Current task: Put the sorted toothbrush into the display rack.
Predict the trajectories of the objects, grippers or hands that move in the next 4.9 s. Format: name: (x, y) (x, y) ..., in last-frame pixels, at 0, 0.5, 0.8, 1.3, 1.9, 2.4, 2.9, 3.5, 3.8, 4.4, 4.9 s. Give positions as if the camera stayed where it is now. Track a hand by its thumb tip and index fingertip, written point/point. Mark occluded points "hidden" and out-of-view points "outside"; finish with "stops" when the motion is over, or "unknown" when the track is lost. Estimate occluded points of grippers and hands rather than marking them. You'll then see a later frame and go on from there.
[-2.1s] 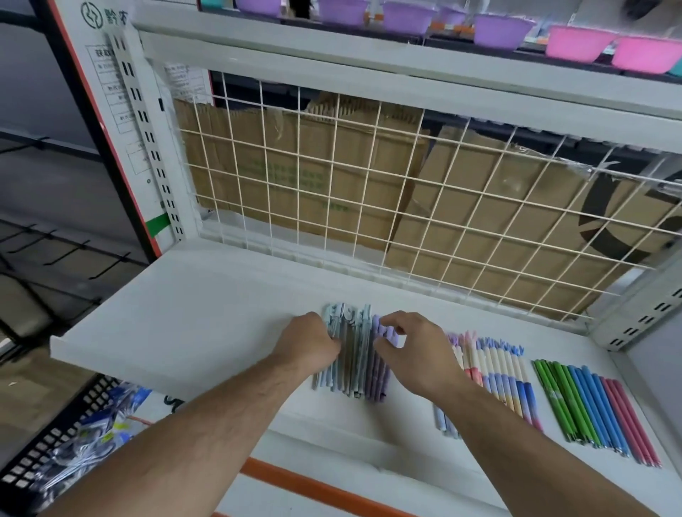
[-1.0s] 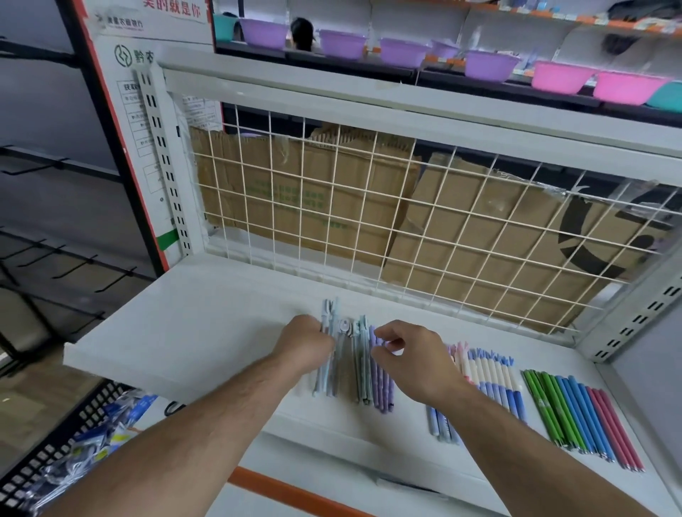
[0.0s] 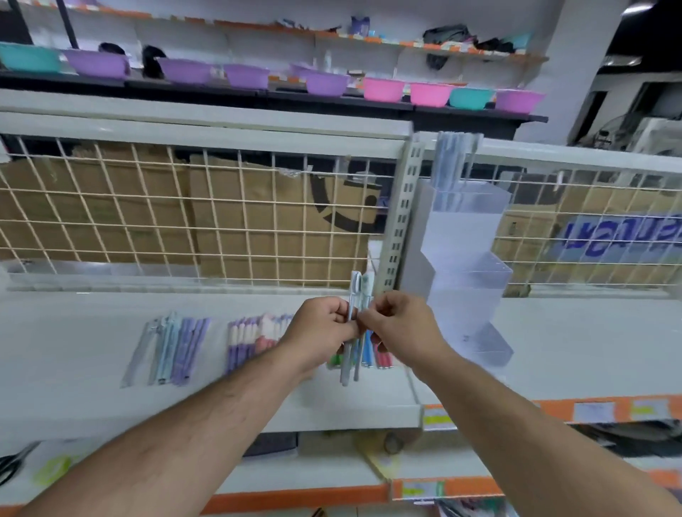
pale green toothbrush: (363, 314) (480, 280) (478, 232) (497, 151) (475, 161) (475, 168) (480, 163) stops
pale teal toothbrush: hidden hidden hidden (468, 209) (465, 217) (470, 217) (491, 202) (499, 149) (487, 161) (485, 167) (488, 161)
pale blue toothbrush: (351, 327) (459, 285) (460, 239) (452, 217) (447, 224) (452, 223) (465, 221) (459, 223) (459, 223) (460, 223) (468, 220)
left hand: (362, 328)/(362, 324) (462, 288)/(466, 289) (464, 240)/(461, 242) (460, 218)/(462, 214) (455, 222)/(457, 222) (461, 220)/(463, 220) (472, 216)/(478, 220) (465, 216)/(473, 216) (464, 217)/(473, 217) (466, 217)/(473, 218) (477, 220)/(475, 227)
right hand: (365, 315)/(369, 324) (469, 269)/(475, 280) (469, 223)/(477, 227) (491, 142)/(494, 149) (468, 149)/(473, 156) (467, 163)/(482, 177) (478, 189)/(484, 197) (494, 129)/(497, 137) (481, 149)/(485, 154) (477, 162)/(484, 172) (466, 202)/(477, 209)

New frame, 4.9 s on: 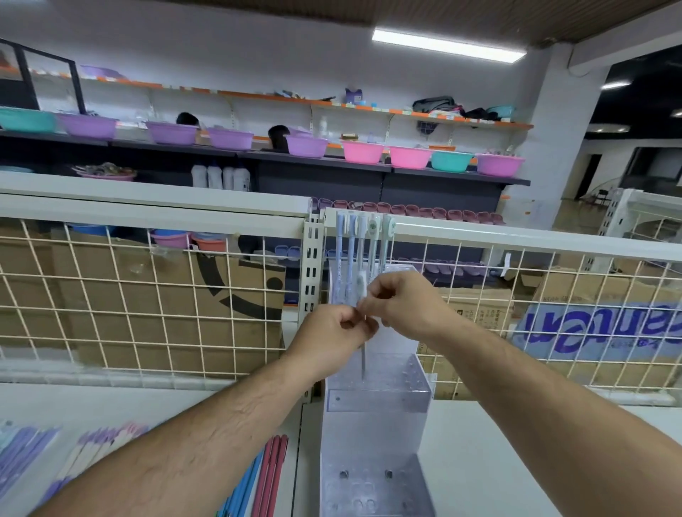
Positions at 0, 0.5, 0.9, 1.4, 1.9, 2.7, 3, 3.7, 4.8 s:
pale blue toothbrush: (362, 323) (360, 228) (347, 243) (344, 260) hidden hidden hidden hidden hidden
left hand: (375, 322)/(374, 331) (350, 372)/(342, 353) (350, 374)/(343, 356) (349, 373)/(342, 354) (331, 394)/(335, 358) (126, 459)/(144, 416) outside/(2, 455) outside outside
right hand: (359, 299)/(373, 309) (364, 205)/(367, 208) (348, 221)/(352, 224) (350, 259)/(346, 265) (347, 342)/(357, 324) (159, 433)/(184, 398) (10, 466)/(45, 429) outside outside

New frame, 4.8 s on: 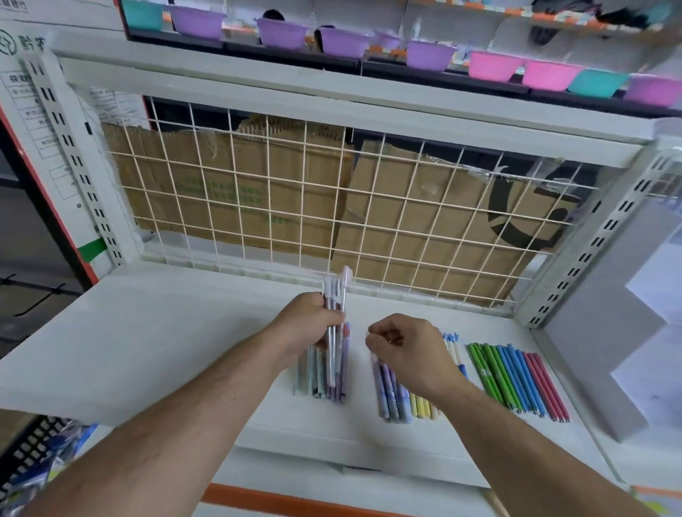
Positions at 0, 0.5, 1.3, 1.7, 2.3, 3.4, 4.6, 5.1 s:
pale pink-grey toothbrush: (341, 325) (541, 345) outside outside outside outside stops
pale grey toothbrush: (334, 333) (538, 353) outside outside outside outside outside outside
pale grey toothbrush: (328, 333) (574, 368) outside outside outside outside outside outside
left hand: (340, 316)/(343, 320) (530, 339)/(534, 342) outside outside outside outside outside outside
right hand: (370, 335)/(370, 335) (542, 325)/(545, 338) outside outside outside outside outside outside

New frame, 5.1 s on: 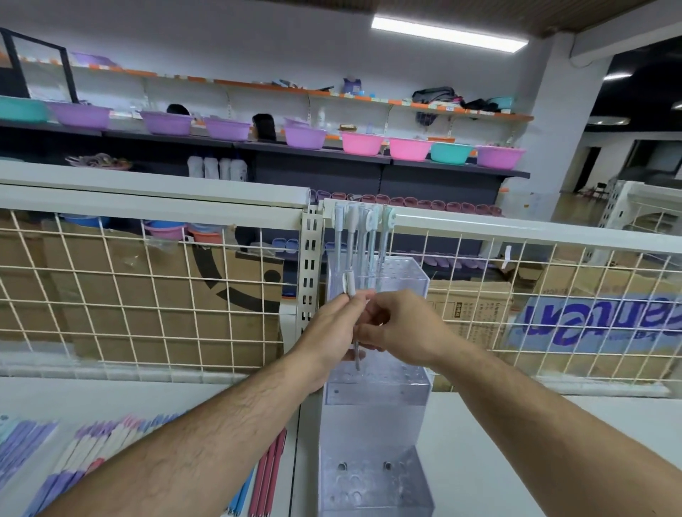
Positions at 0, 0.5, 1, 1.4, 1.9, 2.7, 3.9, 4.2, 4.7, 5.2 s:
pale grey toothbrush: (354, 319) (382, 296) (391, 227) (377, 240) (375, 248) hidden hidden hidden hidden hidden
left hand: (362, 293)/(380, 291) (370, 335)/(384, 330) (371, 372)/(380, 358) (371, 371)/(379, 357) (371, 371)/(379, 357) (368, 370)/(375, 354) (22, 501)/(47, 446) outside outside outside
right hand: (356, 329)/(366, 334) (384, 290)/(385, 296) (394, 216)/(396, 218) (381, 229)/(382, 231) (380, 241)/(380, 243) (380, 317)/(378, 308) (66, 463)/(101, 415) (14, 469)/(45, 427) (5, 431)/(27, 404) outside/(0, 411)

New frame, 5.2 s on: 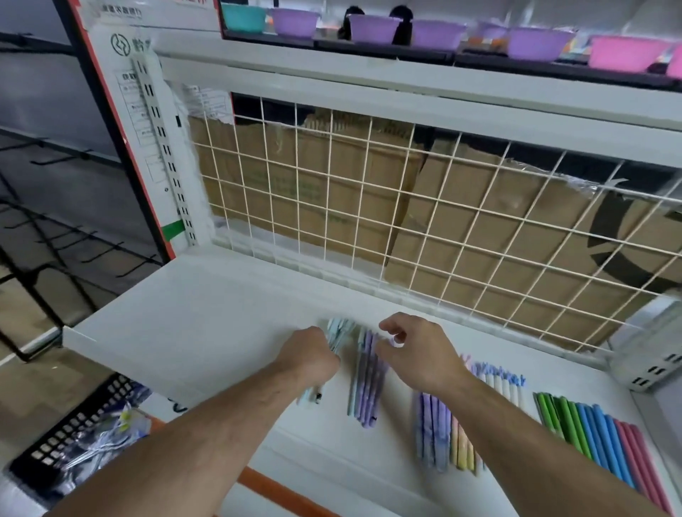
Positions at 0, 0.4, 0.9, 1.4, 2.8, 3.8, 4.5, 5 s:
toothbrush with yellow-green head: hidden (322, 346) (408, 367) outside outside outside outside outside
mint green toothbrush: hidden (322, 347) (409, 352) outside outside outside outside outside
mint green toothbrush: (325, 357) (319, 350) (402, 364) (643, 510) outside outside outside outside
left hand: (331, 356)/(320, 354) (332, 341)/(329, 348) (423, 357)/(426, 362) outside outside outside outside outside
right hand: (380, 339)/(380, 323) (376, 341)/(379, 332) (437, 353)/(429, 362) outside outside outside outside outside

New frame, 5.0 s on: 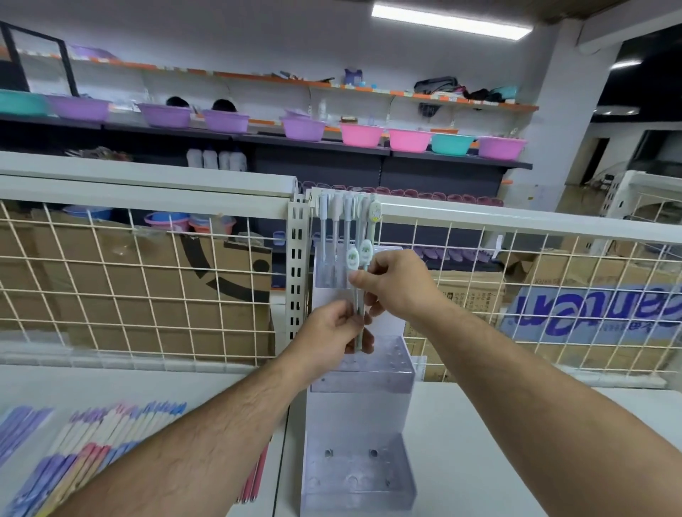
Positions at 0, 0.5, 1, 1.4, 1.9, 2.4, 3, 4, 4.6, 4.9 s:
mint green toothbrush: (362, 293) (402, 217) (386, 223) (382, 238) (380, 236) (380, 236) hidden hidden hidden hidden
mint green toothbrush: (355, 298) (351, 292) (353, 290) (353, 291) (369, 293) (409, 228) (394, 211) (381, 241) stops
left hand: (358, 316)/(367, 324) (352, 309)/(364, 316) (350, 316)/(361, 320) (353, 316)/(362, 322) (374, 329)/(377, 330) (377, 363)/(374, 345) (377, 363)/(374, 347) (374, 364)/(375, 346) (357, 376)/(352, 351) (264, 389)/(267, 358)
right hand: (350, 272)/(369, 288) (402, 201)/(402, 210) (385, 203)/(387, 216) (379, 237)/(389, 246) (368, 286)/(376, 297) (412, 216)/(416, 218) (396, 198)/(399, 197) (397, 251)/(392, 256) (364, 329)/(367, 311) (295, 351)/(302, 329)

